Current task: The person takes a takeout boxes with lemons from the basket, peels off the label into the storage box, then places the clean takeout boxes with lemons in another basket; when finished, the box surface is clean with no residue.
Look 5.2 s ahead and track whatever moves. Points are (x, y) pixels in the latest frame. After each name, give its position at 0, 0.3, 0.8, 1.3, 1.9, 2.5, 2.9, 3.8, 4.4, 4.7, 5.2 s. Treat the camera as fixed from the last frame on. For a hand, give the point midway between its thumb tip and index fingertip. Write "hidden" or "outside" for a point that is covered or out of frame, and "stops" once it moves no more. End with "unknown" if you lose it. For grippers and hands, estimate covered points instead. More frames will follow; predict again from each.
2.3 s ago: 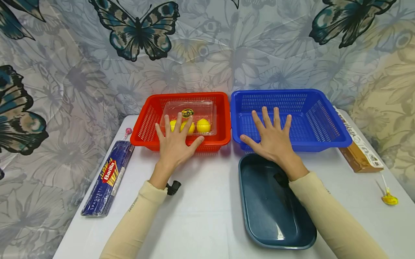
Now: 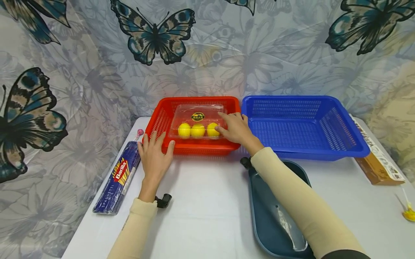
round black and gold label sticker: (198, 117) (198, 116) (196, 117) (193, 118) (192, 118) (192, 118) (192, 119) (188, 120) (189, 120) (191, 118) (192, 113)
left hand: (174, 137) (166, 137) (159, 137) stops
right hand: (222, 120) (222, 121) (220, 120) (220, 122) (216, 110) (218, 110) (217, 112) (213, 115) (214, 112) (216, 109) (219, 105)

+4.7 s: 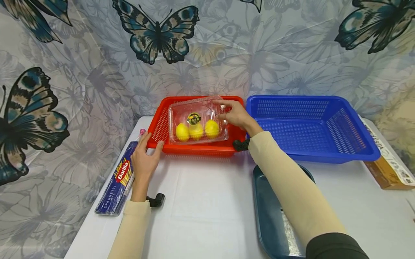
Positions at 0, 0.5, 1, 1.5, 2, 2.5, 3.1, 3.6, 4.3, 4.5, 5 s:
clear plastic takeout box with lemons: (196, 121) (197, 117) (196, 112) (203, 114) (210, 122) (210, 133) (212, 155) (212, 170) (212, 184) (212, 184) (210, 187)
round black and gold label sticker: (194, 119) (195, 113) (194, 109) (201, 110) (210, 117) (210, 130) (211, 153) (209, 169) (209, 182) stops
right hand: (220, 109) (222, 105) (225, 100) (237, 101) (248, 109) (250, 121) (251, 143) (249, 160) (245, 175) (244, 176) (241, 178)

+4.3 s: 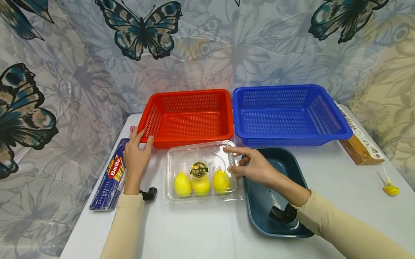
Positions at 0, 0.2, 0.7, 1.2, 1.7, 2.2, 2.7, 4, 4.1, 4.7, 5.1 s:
right hand: (233, 161) (231, 162) (229, 164) (229, 165) (231, 160) (222, 148) (209, 150) (199, 170) stops

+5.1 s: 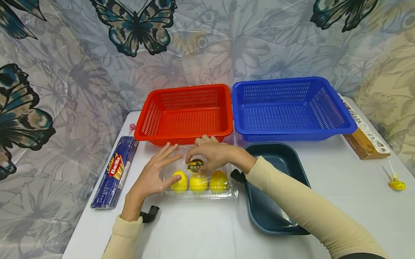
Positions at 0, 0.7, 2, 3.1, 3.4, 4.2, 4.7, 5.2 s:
round black and gold label sticker: (196, 165) (196, 165) (196, 166) (195, 166) (196, 166) (213, 158) (252, 153) (258, 166)
right hand: (198, 170) (197, 171) (198, 169) (201, 167) (201, 163) (220, 155) (259, 150) (264, 162)

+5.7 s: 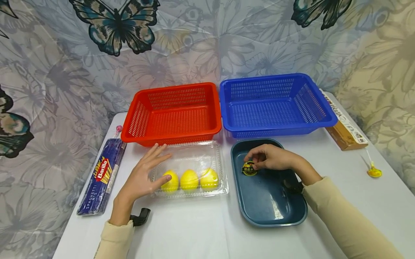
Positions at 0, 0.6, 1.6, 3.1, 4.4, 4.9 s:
clear plastic takeout box with lemons: (189, 170) (189, 170) (189, 170) (190, 173) (190, 157) (208, 122)
left hand: (177, 167) (176, 167) (167, 162) (167, 167) (161, 153) (178, 117)
right hand: (255, 167) (257, 165) (296, 128) (326, 109) stops

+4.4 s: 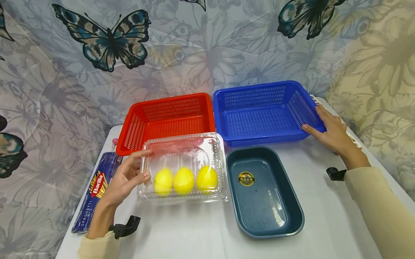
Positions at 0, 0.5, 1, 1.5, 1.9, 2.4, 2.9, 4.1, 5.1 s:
clear plastic takeout box with lemons: (184, 168) (200, 132) (218, 112) (236, 98) (251, 95) (259, 99) (263, 102) (267, 107) (267, 108)
left hand: (155, 164) (170, 129) (192, 107) (211, 94) (228, 91) (241, 92) (249, 95) (253, 101) (252, 102)

